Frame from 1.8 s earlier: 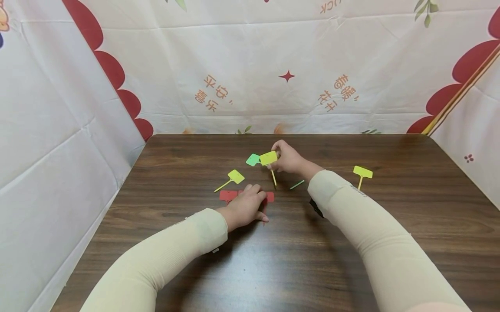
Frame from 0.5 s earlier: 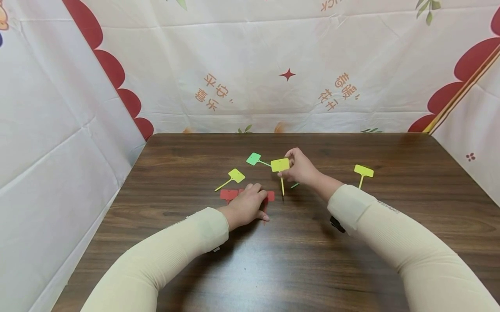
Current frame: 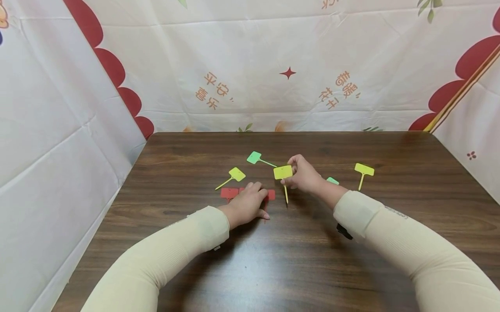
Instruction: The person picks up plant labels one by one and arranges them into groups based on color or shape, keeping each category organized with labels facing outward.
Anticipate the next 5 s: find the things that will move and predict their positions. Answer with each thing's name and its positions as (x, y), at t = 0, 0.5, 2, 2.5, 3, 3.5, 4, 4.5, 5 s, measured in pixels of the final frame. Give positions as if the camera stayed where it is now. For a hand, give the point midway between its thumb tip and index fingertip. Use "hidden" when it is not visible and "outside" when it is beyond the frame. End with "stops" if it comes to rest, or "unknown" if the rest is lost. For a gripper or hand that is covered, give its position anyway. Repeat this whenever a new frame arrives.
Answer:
yellow plant label: (283, 173) (283, 182) (284, 192) stops
right hand: (293, 174) (294, 183) (295, 193) (295, 193) stops

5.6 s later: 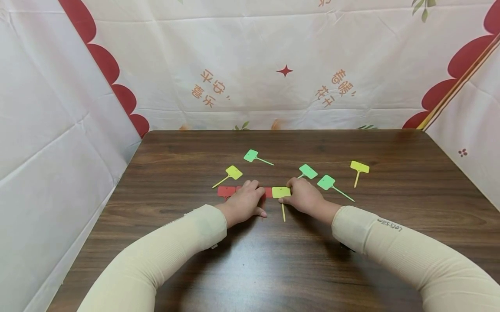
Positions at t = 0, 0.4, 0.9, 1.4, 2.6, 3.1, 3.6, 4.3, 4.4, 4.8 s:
left hand: (272, 211) (272, 211) (272, 211) (272, 211) (260, 184) (241, 173) stops
right hand: (292, 196) (291, 196) (292, 196) (292, 191) (304, 178) (305, 181) (305, 184) (305, 191) stops

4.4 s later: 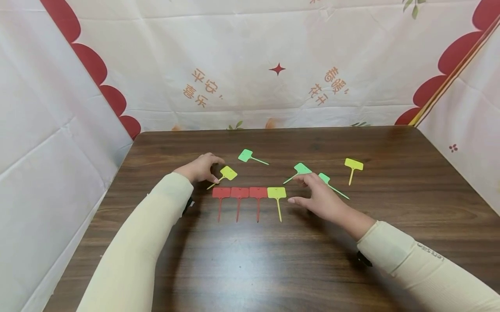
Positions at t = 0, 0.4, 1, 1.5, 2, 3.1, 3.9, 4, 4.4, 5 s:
yellow plant label: (228, 173) (228, 173) (228, 173) (228, 174) (227, 172) (225, 166) (223, 164) (223, 164) (221, 159) (222, 154)
left hand: (230, 172) (232, 172) (232, 173) (233, 174) (231, 174) (230, 167) (229, 164) (229, 164) (226, 160) (228, 155)

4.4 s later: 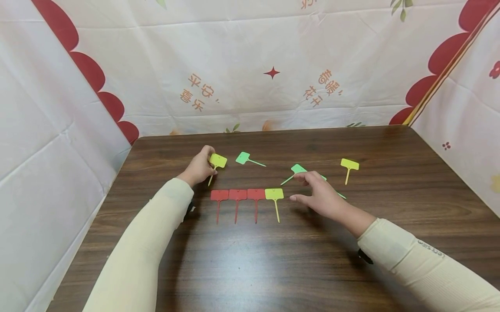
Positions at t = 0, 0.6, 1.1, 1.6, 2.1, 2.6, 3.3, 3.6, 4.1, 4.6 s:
yellow plant label: (218, 161) (219, 156) (228, 152) (247, 159) (265, 168) (277, 176) (290, 184) (293, 186) (297, 189) (298, 191)
left hand: (224, 162) (225, 157) (234, 156) (253, 162) (270, 171) (283, 179) (295, 186) (297, 187) (303, 190) (304, 192)
right hand: (301, 187) (302, 187) (306, 186) (311, 187) (318, 186) (321, 185) stops

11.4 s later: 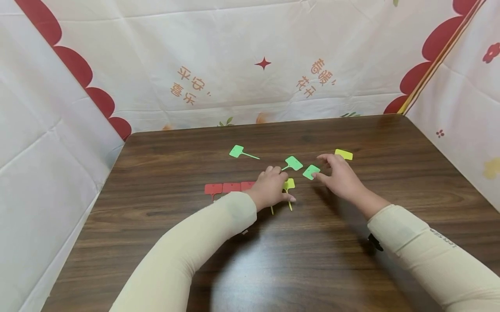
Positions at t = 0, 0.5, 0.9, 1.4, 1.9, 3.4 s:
right hand: (325, 166) (341, 156) (352, 152) (359, 151) (359, 155) (357, 158)

